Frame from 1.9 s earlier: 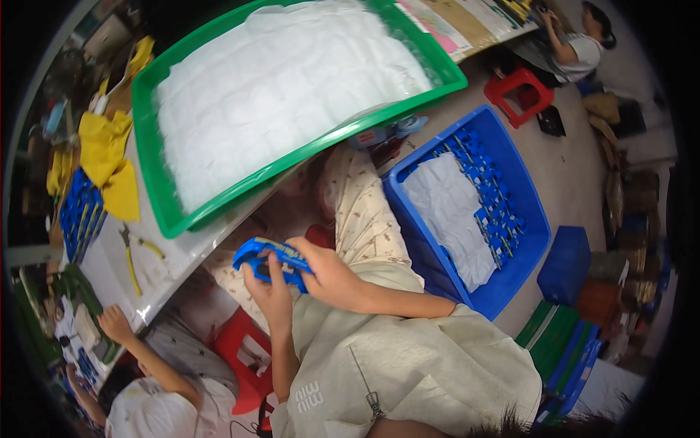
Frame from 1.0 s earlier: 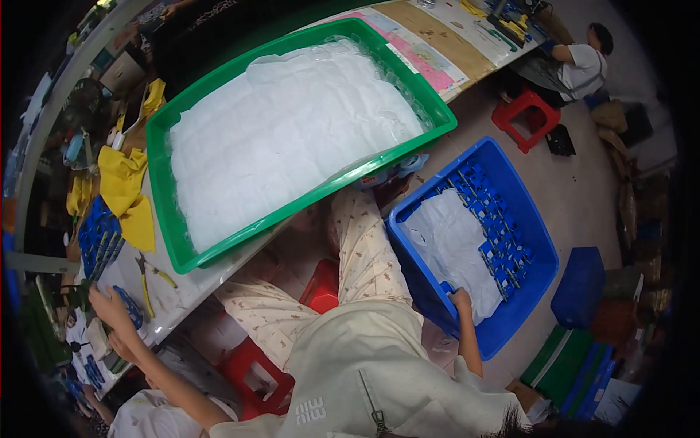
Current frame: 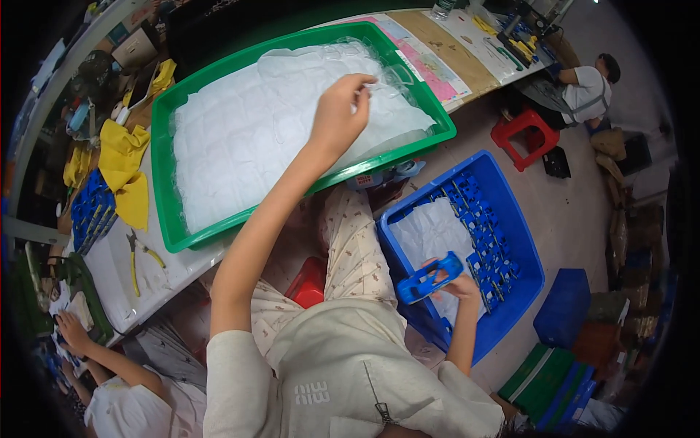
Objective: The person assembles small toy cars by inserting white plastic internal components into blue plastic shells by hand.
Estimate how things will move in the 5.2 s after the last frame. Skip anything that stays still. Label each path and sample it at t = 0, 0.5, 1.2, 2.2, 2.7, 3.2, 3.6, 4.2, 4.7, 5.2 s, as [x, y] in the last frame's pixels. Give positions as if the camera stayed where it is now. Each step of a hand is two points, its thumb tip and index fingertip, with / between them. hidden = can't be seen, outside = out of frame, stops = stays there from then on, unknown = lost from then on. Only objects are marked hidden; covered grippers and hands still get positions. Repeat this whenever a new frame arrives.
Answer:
blue toy car shell: [429, 278] [343, 315] [332, 315] [332, 282] [329, 280] [329, 280] [322, 286] [311, 288] [308, 289] [303, 285]
clear plastic window insert: [377, 82] [149, 259] [191, 254] [247, 270] [322, 289] [326, 288] [320, 291] [308, 290] [306, 291] [302, 288]
left hand: [365, 93]/[374, 83] [146, 261]/[144, 251] [202, 261]/[188, 252] [255, 288]/[256, 279] [320, 315]/[319, 311] [331, 310]/[327, 301] [306, 293]/[282, 282] [299, 280]/[293, 279] [298, 278]/[281, 269] [290, 275]/[281, 274]
right hand: [437, 277]/[424, 267] [332, 309]/[327, 316] [314, 294]/[314, 316] [333, 263]/[313, 268] [333, 257]/[310, 266] [332, 260]/[313, 261] [324, 267]/[308, 266] [309, 285]/[308, 279] [306, 280]/[311, 281] [313, 289]/[311, 286]

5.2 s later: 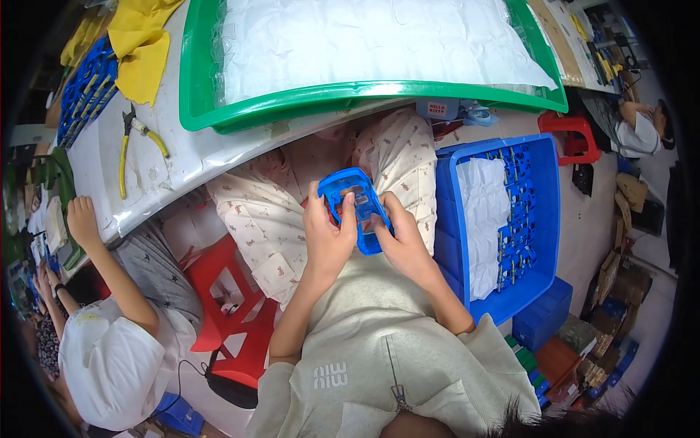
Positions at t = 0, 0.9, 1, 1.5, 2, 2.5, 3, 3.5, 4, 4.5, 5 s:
blue toy car shell: [357, 210] [93, 174] [91, 172] [65, 177] hidden hidden hidden hidden hidden hidden hidden
blue toy car shell: hidden hidden hidden [464, 290] [464, 290] [464, 294] [464, 293] [482, 280] [505, 264] [492, 211] [401, 203]
clear plastic window insert: [361, 215] [97, 177] [94, 175] hidden hidden hidden hidden hidden hidden hidden hidden
clear plastic window insert: hidden hidden hidden outside outside outside outside outside outside [290, 192] [353, 193]
left hand: [351, 194]/[338, 190] [78, 174]/[78, 173] [72, 176]/[65, 179] outside outside outside outside [415, 21]/[412, 7] outside [287, 230]/[293, 219] [347, 232]/[356, 220]
right hand: [374, 219]/[371, 214] [376, 242]/[372, 219] [388, 234]/[386, 218] [417, 199]/[415, 198] [495, 250]/[503, 250] [452, 292]/[462, 292] [450, 294]/[456, 296] [457, 291]/[465, 294] [492, 264]/[505, 267] [497, 206]/[482, 204] [421, 198]/[387, 177]

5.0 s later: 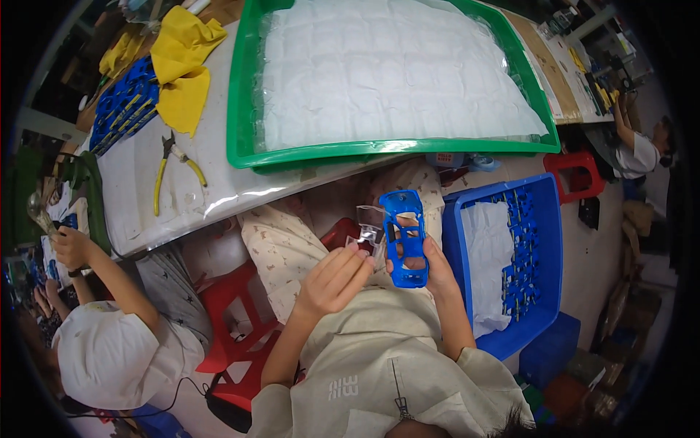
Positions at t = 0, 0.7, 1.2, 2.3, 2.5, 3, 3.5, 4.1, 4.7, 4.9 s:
blue toy car shell: [405, 239] [449, 243] [442, 254] [410, 247] [410, 247] [403, 250] [385, 253] [385, 253] [374, 250] [373, 249]
clear plastic window insert: [366, 232] [361, 250] [367, 232] [407, 263] [406, 257] [402, 262] [387, 257] [384, 257] [378, 254] [377, 253]
left hand: [359, 266]/[368, 255] [354, 263]/[354, 256] [334, 249]/[341, 244] [389, 300]/[398, 301] [389, 289]/[400, 288] [411, 289]/[403, 254] [382, 240]/[372, 233] [381, 244]/[372, 234] [368, 236]/[362, 230] [368, 235]/[362, 229]
right hand: [424, 238]/[396, 220] [477, 232]/[411, 221] [470, 252]/[410, 236] [434, 238]/[393, 227] [437, 241]/[396, 226] [426, 248]/[404, 223] [393, 264]/[390, 240] [393, 246]/[395, 246] [387, 263]/[381, 245] [387, 259]/[380, 244]

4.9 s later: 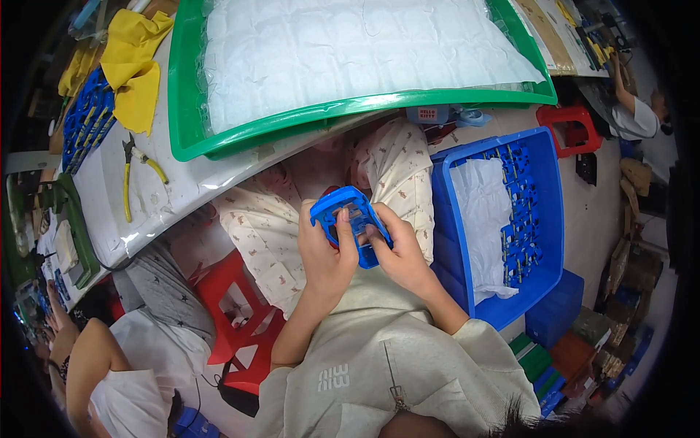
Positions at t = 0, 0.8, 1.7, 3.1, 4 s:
blue toy car shell: [351, 227] [98, 196] [83, 179] [83, 179] hidden
blue toy car shell: hidden [513, 239] [503, 245] [479, 219] [452, 204]
clear plastic window insert: [358, 229] [99, 197] [83, 182] [83, 182] hidden
clear plastic window insert: hidden hidden outside [397, 203] [273, 199]
left hand: [343, 212]/[336, 206] [86, 194]/[84, 195] outside [384, 185]/[379, 155] [265, 228]/[258, 224]
right hand: [369, 236]/[359, 219] [500, 231]/[509, 231] [497, 255]/[503, 259] [503, 246]/[423, 186] [480, 231]/[422, 181]

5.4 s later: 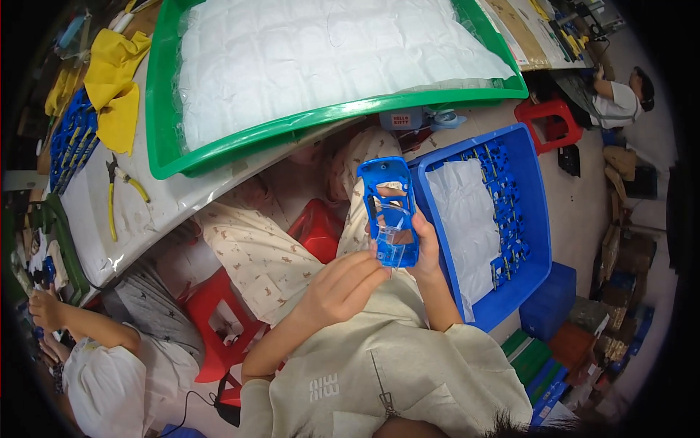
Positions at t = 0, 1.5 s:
blue toy car shell: [389, 212] [352, 229]
clear plastic window insert: [392, 234] [360, 231]
left hand: [375, 277]/[384, 270] [347, 214]/[340, 218]
right hand: [420, 211]/[380, 192] [359, 241]/[361, 208]

